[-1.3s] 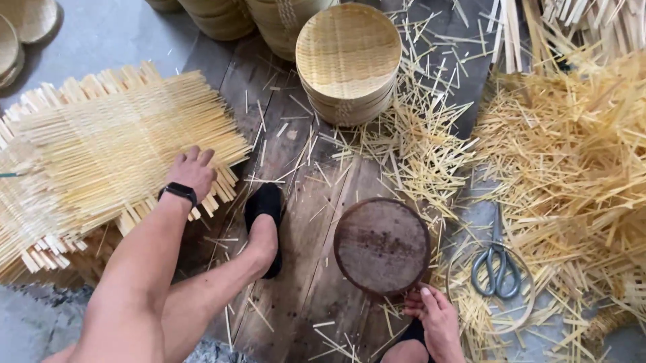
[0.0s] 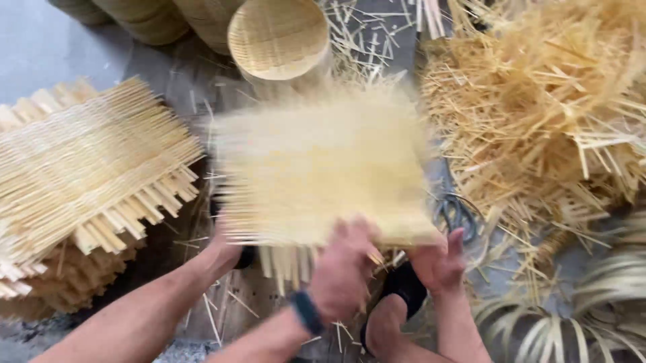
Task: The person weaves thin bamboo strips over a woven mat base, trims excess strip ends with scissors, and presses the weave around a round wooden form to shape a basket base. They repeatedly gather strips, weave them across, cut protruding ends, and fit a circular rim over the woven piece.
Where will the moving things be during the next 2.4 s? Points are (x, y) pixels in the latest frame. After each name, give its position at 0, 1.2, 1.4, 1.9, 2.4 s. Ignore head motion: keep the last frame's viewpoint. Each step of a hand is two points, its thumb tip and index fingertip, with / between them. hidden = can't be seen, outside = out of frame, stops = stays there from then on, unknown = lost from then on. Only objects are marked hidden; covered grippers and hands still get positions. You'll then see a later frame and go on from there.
woven bamboo strip mat: (321, 176) (355, 220) (355, 218) (349, 219) (349, 219)
thin bamboo rim hoop: (454, 228) (457, 239) (466, 238) (517, 231) (376, 188)
left hand: (354, 243)/(359, 240) (328, 252)/(356, 230) (330, 263)/(355, 228) (351, 251)/(357, 214) (304, 167)/(322, 182)
right hand: (449, 225)/(409, 215) (475, 269)/(484, 275) (502, 268)/(495, 272) (587, 301)/(590, 290) (485, 222)/(478, 176)

